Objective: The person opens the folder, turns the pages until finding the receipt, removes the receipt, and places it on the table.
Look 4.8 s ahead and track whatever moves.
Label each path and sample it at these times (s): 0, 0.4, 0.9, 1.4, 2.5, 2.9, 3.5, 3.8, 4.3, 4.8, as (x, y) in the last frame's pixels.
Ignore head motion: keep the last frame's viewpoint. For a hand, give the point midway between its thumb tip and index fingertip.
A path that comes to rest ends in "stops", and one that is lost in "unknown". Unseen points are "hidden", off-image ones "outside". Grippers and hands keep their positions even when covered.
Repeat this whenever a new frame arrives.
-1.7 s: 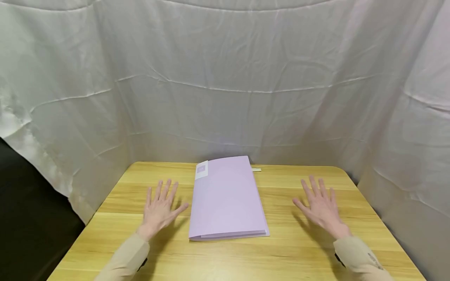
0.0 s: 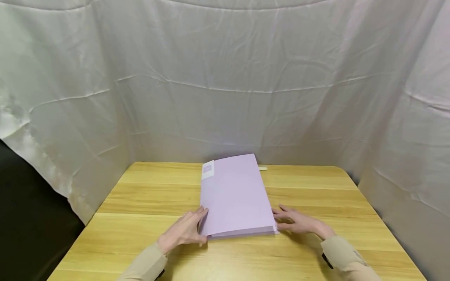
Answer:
lilac folder: (236, 197) (246, 208) (246, 210) (245, 204) (229, 209) (224, 209) (216, 209) (214, 208) stops
left hand: (208, 224) (211, 232) (221, 226) (222, 216) (204, 194) (192, 185) (182, 188) (174, 193) (168, 194) (174, 201)

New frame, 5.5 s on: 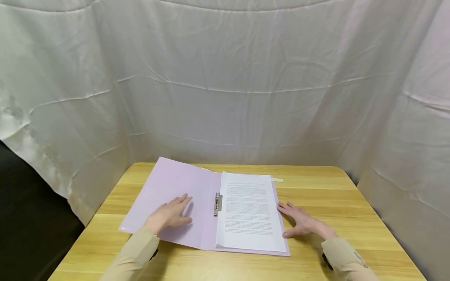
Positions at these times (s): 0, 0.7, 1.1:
left hand: (192, 209) (205, 202) (214, 199)
right hand: (280, 221) (275, 207) (269, 200)

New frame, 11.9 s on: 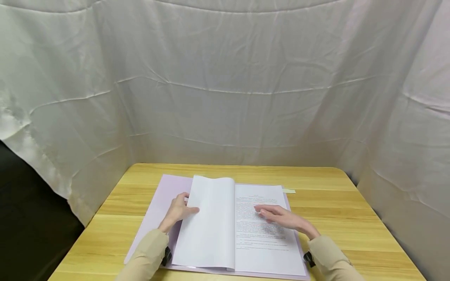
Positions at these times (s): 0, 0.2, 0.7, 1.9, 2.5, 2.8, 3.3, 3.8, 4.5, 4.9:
left hand: (196, 204) (194, 205) (193, 203) (203, 207) (207, 210) unknown
right hand: (259, 210) (260, 211) (264, 205) (273, 189) (276, 184) (277, 183) (278, 182) (280, 183) (276, 184) (276, 184)

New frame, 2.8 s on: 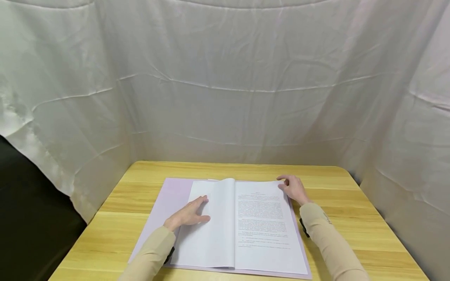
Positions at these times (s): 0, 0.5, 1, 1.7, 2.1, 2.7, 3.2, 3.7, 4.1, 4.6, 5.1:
white printed page: (264, 224) (264, 224) (264, 224) (264, 223) (263, 222) (263, 221) (263, 219) (261, 217) (256, 216) (248, 215) (240, 214)
right hand: (280, 182) (281, 180) (282, 182) (278, 183) (278, 183) (278, 186) (276, 188) (275, 185) (271, 183) (260, 186) (252, 190)

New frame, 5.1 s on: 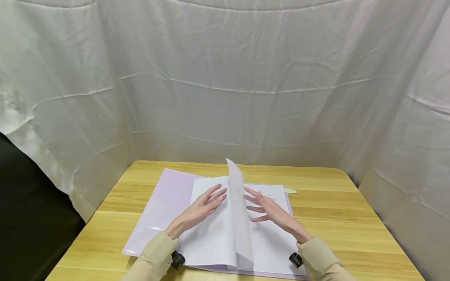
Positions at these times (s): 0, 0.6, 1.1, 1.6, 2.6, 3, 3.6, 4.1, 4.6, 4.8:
white printed page: (239, 215) (223, 214) (215, 215) (210, 218) (208, 220) stops
left hand: (222, 192) (216, 189) (210, 192) (202, 195) (194, 202) (194, 201) (197, 202) (202, 204) (209, 208) (210, 209)
right hand: (251, 191) (241, 200) (237, 209) (236, 212) (258, 203) (267, 198) (272, 189) (275, 185) (278, 183) (279, 183)

